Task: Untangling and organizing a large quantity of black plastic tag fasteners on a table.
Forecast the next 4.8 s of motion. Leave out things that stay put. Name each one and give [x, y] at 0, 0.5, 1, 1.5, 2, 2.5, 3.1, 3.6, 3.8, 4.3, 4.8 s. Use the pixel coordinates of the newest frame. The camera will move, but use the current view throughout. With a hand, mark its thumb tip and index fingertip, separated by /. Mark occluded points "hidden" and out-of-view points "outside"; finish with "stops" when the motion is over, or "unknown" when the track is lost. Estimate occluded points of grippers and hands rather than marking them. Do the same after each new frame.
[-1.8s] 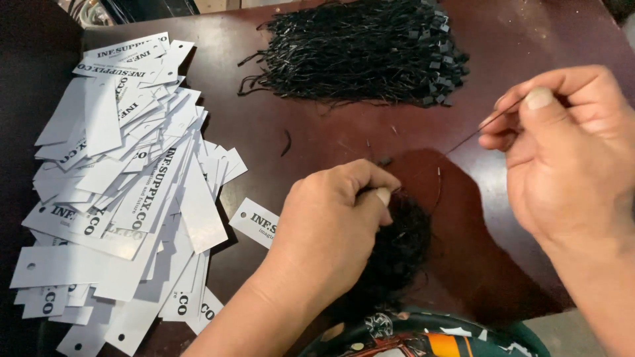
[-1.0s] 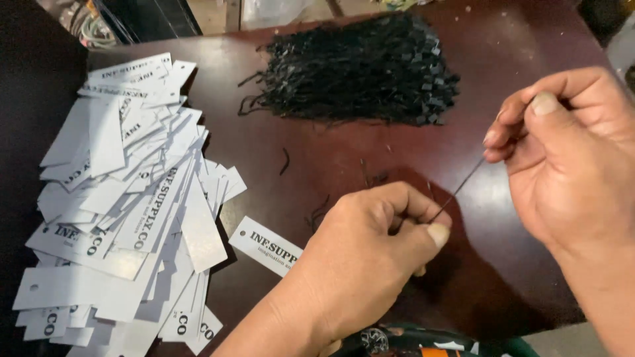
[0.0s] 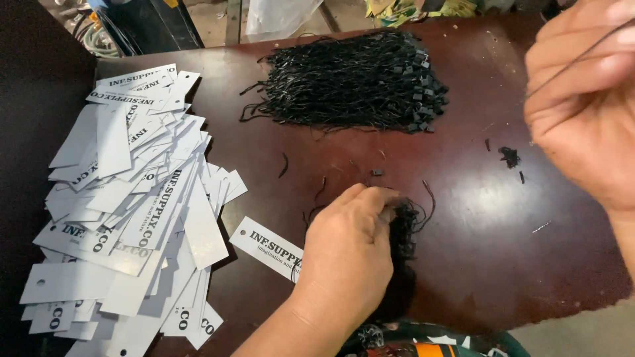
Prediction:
tangled clump of black tag fasteners: [392, 243] [370, 237] [370, 237] [370, 237] [370, 237] [370, 237] [370, 237] [382, 233] [384, 230] [385, 229] [384, 222]
black string tag fastener: [561, 71] [443, 102] [414, 106] [362, 83] [357, 69] [361, 80] hidden hidden hidden hidden hidden
left hand: [381, 213]/[398, 196] [484, 148]/[412, 78] [310, 159]/[314, 173] [271, 99]/[275, 112] [272, 72]/[272, 81] [280, 83]/[279, 93] [266, 91]/[266, 75] [368, 230]/[362, 217] [363, 222]/[355, 222] [361, 219]/[352, 222] [361, 213]/[347, 226]
right hand: [613, 21]/[624, 6] [472, 94]/[469, 97] [495, 65]/[496, 65] [457, 58]/[451, 61] [438, 67]/[434, 66] [441, 75]/[436, 75] [467, 82]/[456, 66] [433, 217]/[427, 217] [414, 243]/[412, 233] [438, 219]/[436, 208] [398, 257]/[403, 245]

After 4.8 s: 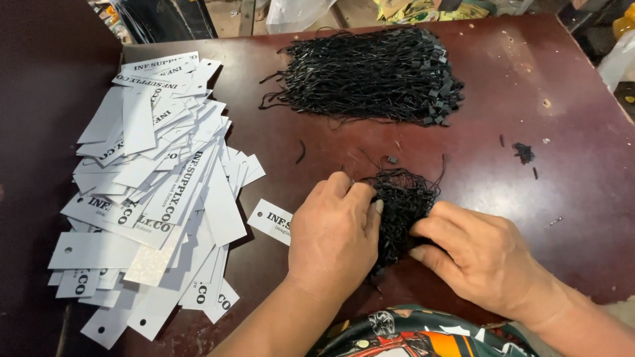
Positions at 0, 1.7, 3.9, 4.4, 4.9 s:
tangled clump of black tag fasteners: [397, 213] [409, 219] [408, 210] [421, 203] [411, 186]
black string tag fastener: hidden [502, 95] [555, 85] [455, 180] [492, 175]
left hand: [376, 201]/[362, 213] [416, 156]/[423, 178] [391, 160]/[403, 176] [369, 143]/[378, 157] [345, 182]/[339, 180]
right hand: [412, 245]/[417, 234] [592, 41]/[589, 22] [570, 64]/[549, 60] [465, 181]/[435, 170] [513, 151]/[491, 145]

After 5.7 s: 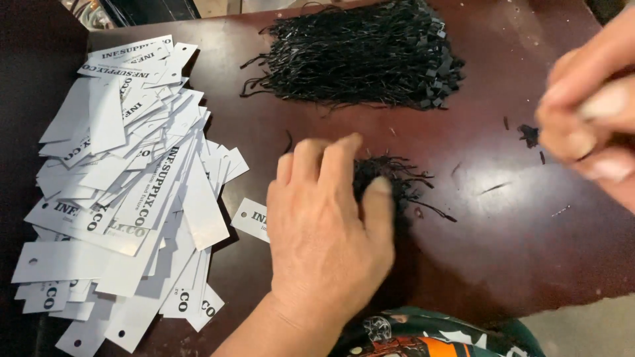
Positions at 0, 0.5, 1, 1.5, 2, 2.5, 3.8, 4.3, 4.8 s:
tangled clump of black tag fasteners: [382, 188] [370, 205] [370, 205] [370, 205] [370, 205] [388, 197] [389, 223] [363, 215] [363, 215]
black string tag fastener: [449, 103] [418, 67] [363, 42] [371, 52] hidden hidden hidden hidden hidden
black string tag fastener: hidden hidden hidden hidden hidden [430, 188] hidden [480, 84] [380, 23]
left hand: [388, 185]/[362, 141] [316, 91]/[322, 113] [268, 45]/[273, 52] [282, 57]/[280, 69] [322, 109]/[319, 88] [390, 192]/[380, 171] [384, 178]/[388, 183] [392, 128]/[397, 152] [277, 35]/[264, 57]
right hand: [503, 126]/[482, 116] [501, 36]/[497, 28] [454, 35]/[456, 30] [460, 46]/[454, 42] [431, 163]/[420, 143] [443, 184]/[456, 193] unknown

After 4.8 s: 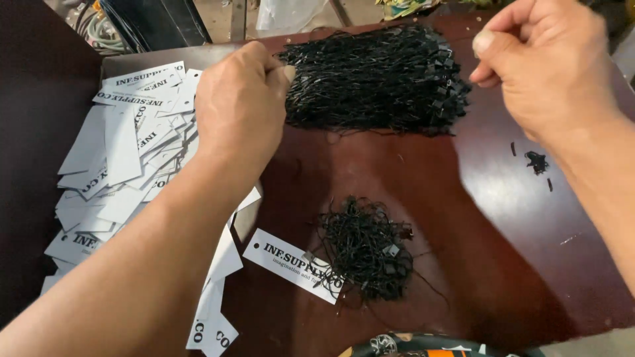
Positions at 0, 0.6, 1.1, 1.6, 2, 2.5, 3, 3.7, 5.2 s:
tangled clump of black tag fasteners: [364, 250] [364, 250] [364, 250] [395, 258] [397, 253] [416, 259] [404, 244] [368, 254] [368, 254]
black string tag fastener: [385, 58] [373, 81] hidden hidden hidden hidden hidden hidden hidden
black string tag fastener: hidden hidden hidden hidden [411, 239] [452, 208] [556, 118] [470, 98] [371, 83]
left hand: [285, 69]/[273, 90] [286, 82]/[283, 93] [280, 97]/[271, 53] [386, 225]/[380, 233] [384, 219]/[379, 231] [479, 247]/[430, 159] [423, 227]/[419, 201] [496, 112]/[433, 40] [287, 91]/[287, 103]
right hand: [481, 40]/[487, 38] [459, 77]/[460, 75] [491, 95]/[484, 82] [406, 266]/[405, 233] [424, 248]/[417, 235] [490, 176]/[489, 165] [581, 77]/[575, 61] [471, 80]/[474, 72] [450, 74]/[450, 71]

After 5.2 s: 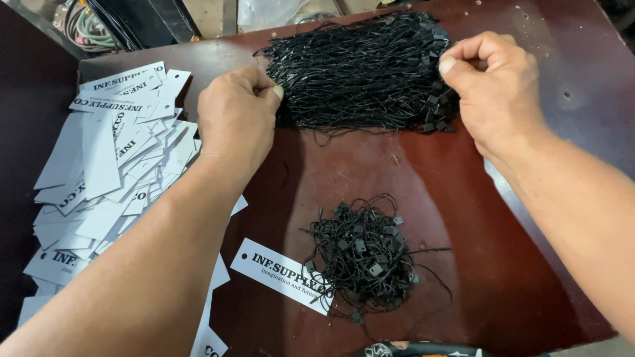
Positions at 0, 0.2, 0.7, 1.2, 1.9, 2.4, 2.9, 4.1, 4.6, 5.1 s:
tangled clump of black tag fasteners: [362, 255] [362, 255] [384, 248] [385, 249] [398, 248] [390, 254] [408, 267] [395, 272] [369, 283] [369, 283]
black string tag fastener: hidden hidden hidden hidden [481, 203] [478, 223] [454, 224] [516, 149] [502, 219] [514, 160]
left hand: [272, 91]/[273, 104] [263, 90]/[262, 71] [375, 255]/[372, 242] [356, 258]/[365, 240] [352, 265]/[369, 222] [462, 263]/[460, 241] [455, 269]/[465, 275] [376, 237]/[383, 237] [533, 278]/[515, 215] [472, 273]/[419, 167]
right hand: [446, 67]/[446, 63] [475, 62]/[471, 48] [415, 247]/[411, 248] [426, 241]/[407, 232] [512, 184]/[483, 167] [517, 185]/[498, 171] [480, 205]/[464, 200] outside/[634, 80] [523, 194]/[525, 181] [612, 114]/[632, 70]

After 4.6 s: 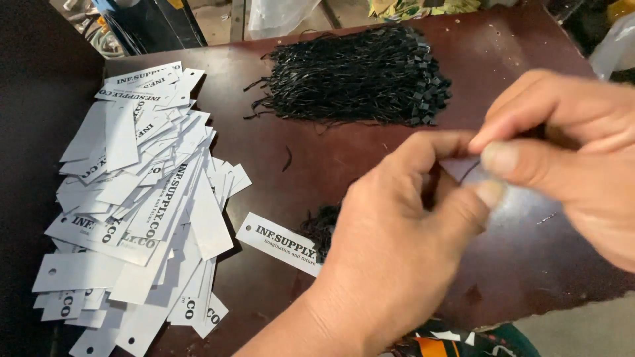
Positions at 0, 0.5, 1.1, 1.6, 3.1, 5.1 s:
tangled clump of black tag fasteners: [332, 238] [332, 238] [332, 238] [332, 238] [372, 252] [371, 255]
black string tag fastener: [469, 169] [490, 145] [374, 64] [353, 68] hidden hidden
left hand: [489, 199]/[477, 159] [444, 211]/[402, 132] [275, 52]/[298, 68] [275, 74]/[275, 88] [365, 242]/[364, 221] [375, 186]/[395, 198]
right hand: [488, 153]/[489, 141] [567, 100]/[580, 63] [453, 58]/[461, 57] [428, 63]/[428, 64] [412, 238]/[404, 228] unknown

